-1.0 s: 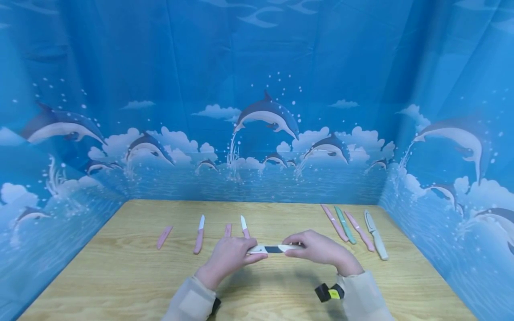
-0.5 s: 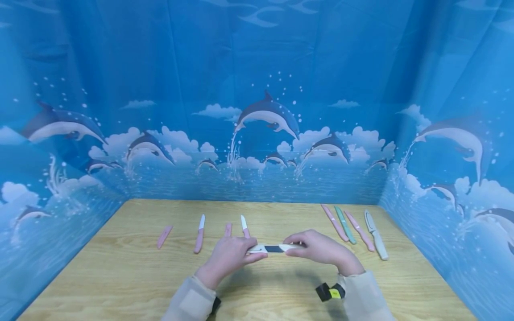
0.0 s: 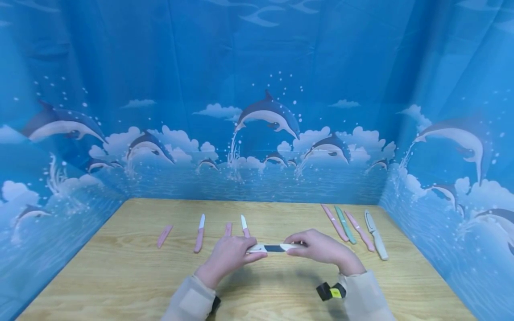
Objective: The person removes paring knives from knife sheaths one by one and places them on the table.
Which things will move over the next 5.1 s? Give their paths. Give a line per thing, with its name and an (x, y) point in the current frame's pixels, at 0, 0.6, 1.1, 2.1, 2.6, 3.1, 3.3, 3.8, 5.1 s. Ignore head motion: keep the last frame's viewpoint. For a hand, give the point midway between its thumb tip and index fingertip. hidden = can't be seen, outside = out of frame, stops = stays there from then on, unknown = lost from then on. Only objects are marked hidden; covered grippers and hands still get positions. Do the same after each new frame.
white-handled knife with dark blade: (284, 248) (285, 247) (286, 247) (287, 248) (288, 248) (289, 247) (289, 247) (291, 247) (295, 247)
right hand: (283, 250) (284, 249) (285, 249) (286, 250) (288, 249) (289, 249) (289, 249) (291, 250) (296, 249)

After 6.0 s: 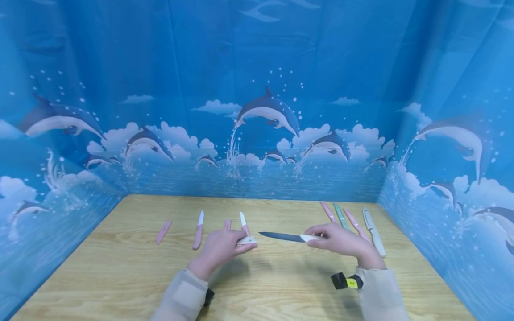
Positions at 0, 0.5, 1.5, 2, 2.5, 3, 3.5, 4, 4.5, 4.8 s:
white-handled knife with dark blade: (304, 238) (305, 229) (300, 217) (297, 216) (288, 223) (285, 228) stops
white knife sheath: (242, 242) (242, 240) (257, 224) (265, 226) (269, 228) (267, 238) stops
left hand: (249, 247) (250, 243) (258, 223) (266, 223) (267, 224) (263, 229) (263, 230) stops
right hand: (303, 240) (305, 230) (303, 221) (298, 222) (292, 223) (286, 233) (285, 237) (285, 238) (287, 228) (297, 212)

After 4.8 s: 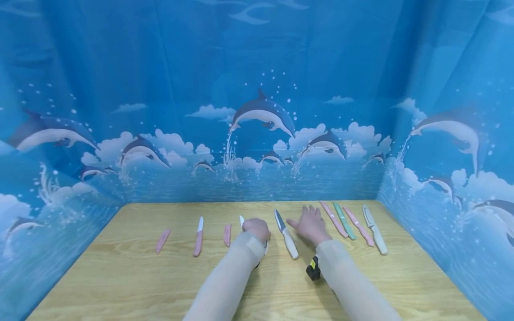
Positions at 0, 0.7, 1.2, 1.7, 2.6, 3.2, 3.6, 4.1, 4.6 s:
pink-handled knife with white blade: (334, 219) hidden hidden hidden (326, 220) (324, 219) (315, 218) (305, 222) (300, 233)
pink knife sheath: (326, 209) (326, 209) (326, 209) (323, 210) (318, 212) (316, 211) (305, 211) (292, 215) (288, 229)
left hand: (264, 236) (264, 237) (264, 236) (264, 237) (265, 237) (271, 214) (277, 212) (280, 214) (285, 224)
right hand: (297, 214) (320, 218) (322, 228) unknown

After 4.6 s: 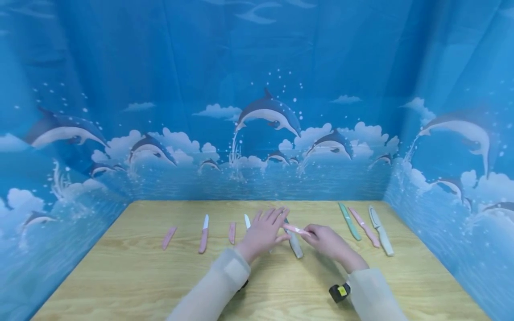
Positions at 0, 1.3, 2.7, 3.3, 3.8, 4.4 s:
pink-handled knife with white blade: (304, 233) (292, 242) stops
pink knife sheath: (292, 228) (280, 241) stops
left hand: (289, 223) (282, 244) stops
right hand: (302, 236) (293, 246) stops

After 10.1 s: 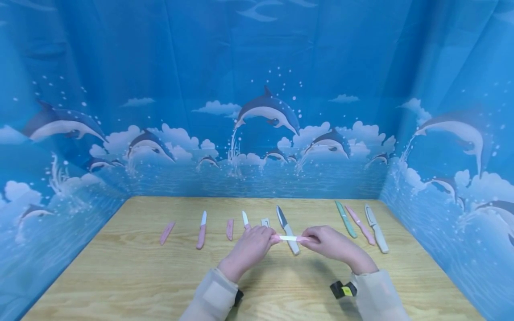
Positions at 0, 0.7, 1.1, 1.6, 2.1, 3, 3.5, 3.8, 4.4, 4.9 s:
pink-handled knife with white blade: (298, 239) (298, 238) (299, 239) (300, 239) (300, 239) (301, 239) (307, 237) (313, 231) (318, 220) (324, 213)
pink knife sheath: (274, 237) (274, 237) (274, 237) (274, 238) (273, 237) (272, 237) (271, 235) (268, 231) (270, 230) (280, 224)
left hand: (277, 240) (277, 240) (277, 241) (277, 241) (276, 240) (275, 240) (273, 237) (270, 231) (270, 229) (281, 225)
right hand: (299, 244) (300, 244) (300, 244) (301, 243) (302, 244) (302, 243) (307, 241) (313, 236) (322, 227) (327, 220)

